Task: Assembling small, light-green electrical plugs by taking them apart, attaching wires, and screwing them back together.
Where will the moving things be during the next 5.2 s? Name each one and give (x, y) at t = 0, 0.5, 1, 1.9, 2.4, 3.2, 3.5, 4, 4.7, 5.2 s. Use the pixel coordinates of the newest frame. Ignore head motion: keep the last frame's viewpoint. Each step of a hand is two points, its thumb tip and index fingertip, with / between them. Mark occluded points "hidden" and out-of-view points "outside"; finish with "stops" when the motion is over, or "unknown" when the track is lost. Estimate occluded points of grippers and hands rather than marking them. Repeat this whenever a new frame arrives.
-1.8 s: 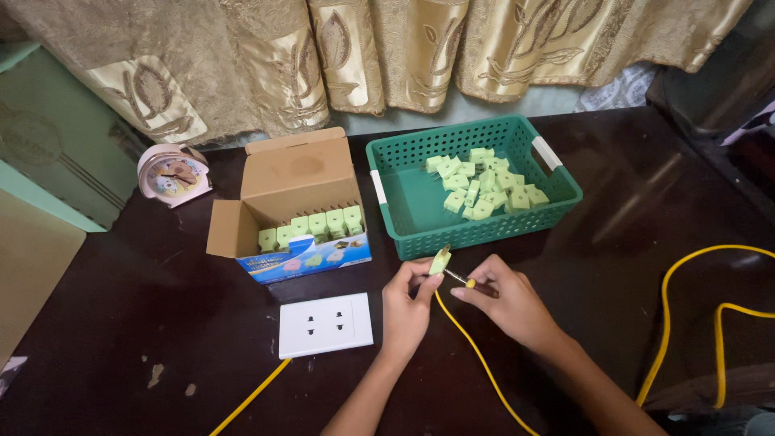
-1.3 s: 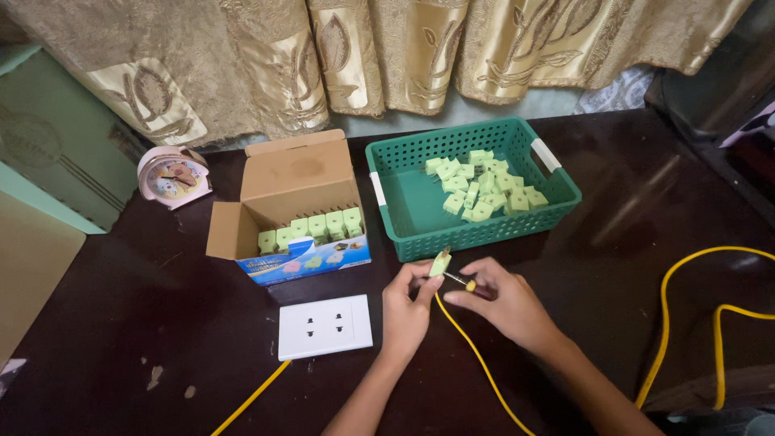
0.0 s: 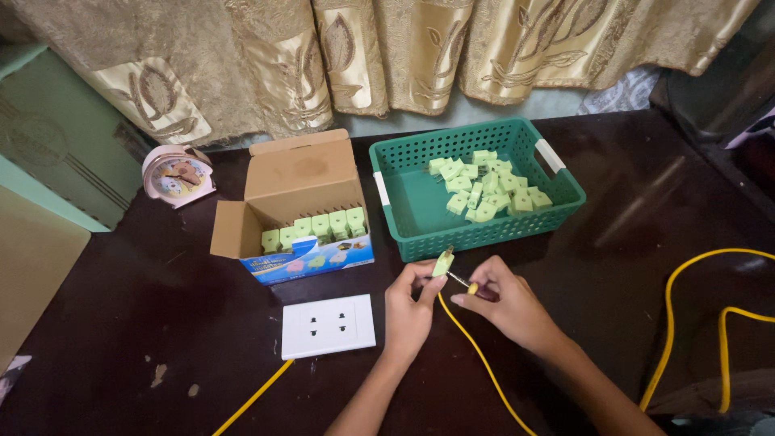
light-green plug with yellow cord: (443, 264) (443, 264) (442, 264) (442, 264) (432, 257) (404, 285) (365, 306) (345, 312) stops
red and yellow screwdriver: (478, 291) (479, 288) (476, 291) (476, 301) (503, 277) (510, 275) stops
left hand: (445, 276)/(441, 269) (442, 276)/(439, 268) (442, 275)/(440, 268) (439, 276)/(441, 269) (440, 271)/(424, 246) (408, 294)/(384, 255) (356, 328)/(335, 284) (347, 346)/(301, 297) stops
right hand: (459, 300)/(475, 282) (457, 293)/(467, 282) (469, 280)/(468, 301) (466, 276)/(456, 307) (489, 280)/(494, 272) (421, 317)/(412, 295) (377, 311)/(369, 297) (341, 317)/(349, 308) (337, 320)/(340, 308) (333, 320)/(332, 301)

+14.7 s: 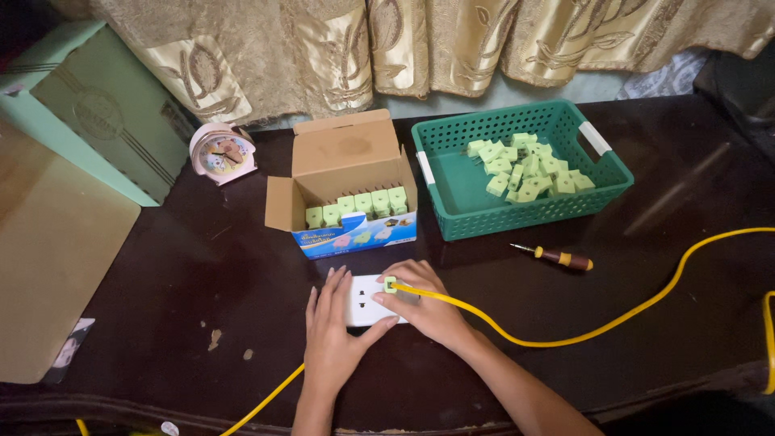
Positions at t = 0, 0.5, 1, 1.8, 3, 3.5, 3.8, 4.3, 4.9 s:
light-green plug with yellow cord: (390, 285) (390, 285) (390, 285) (390, 285) (404, 271) (427, 274) (497, 246) (500, 269) (502, 270)
red and yellow screwdriver: (556, 257) (556, 257) (556, 257) (556, 257) (556, 257) (556, 257) (553, 256) (550, 255) (532, 241)
left hand: (391, 321)/(352, 276) (390, 322)/(351, 275) (389, 322)/(351, 277) (389, 322)/(351, 277) (393, 322)/(353, 277) (429, 294)/(418, 261) (499, 263)/(489, 236) (504, 281)/(493, 262) (504, 284)/(496, 265)
right hand: (377, 298)/(379, 287) (377, 297)/(379, 286) (377, 299)/(380, 286) (378, 296)/(376, 280) (400, 276)/(389, 267) (433, 274)/(421, 255) (515, 274)/(503, 282) (553, 268)/(565, 256) (525, 233)/(529, 223)

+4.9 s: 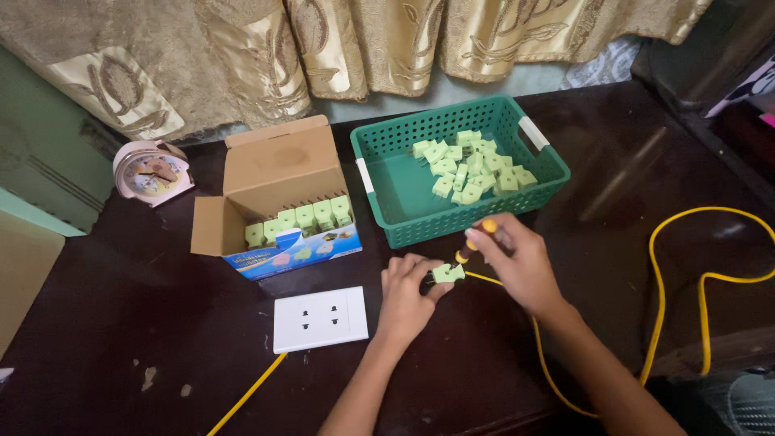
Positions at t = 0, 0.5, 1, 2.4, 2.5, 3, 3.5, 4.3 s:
red and yellow screwdriver: (472, 243) (458, 253) (460, 248) stops
right hand: (463, 237)/(467, 226) (456, 251)/(448, 234) (468, 241)/(456, 215) (474, 230)/(455, 204) (474, 228)/(460, 209) (471, 234)/(453, 226) (478, 225)/(461, 207) (481, 224)/(468, 198)

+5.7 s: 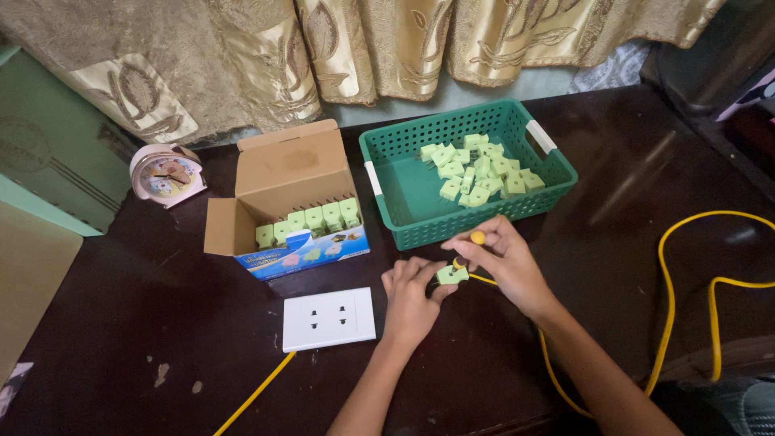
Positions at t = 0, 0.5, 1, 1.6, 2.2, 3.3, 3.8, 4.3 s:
right hand: (458, 245)/(466, 232) (459, 248)/(463, 225) (460, 243)/(458, 225) (460, 242)/(455, 224) (463, 242)/(463, 233) (463, 243)/(459, 223) stops

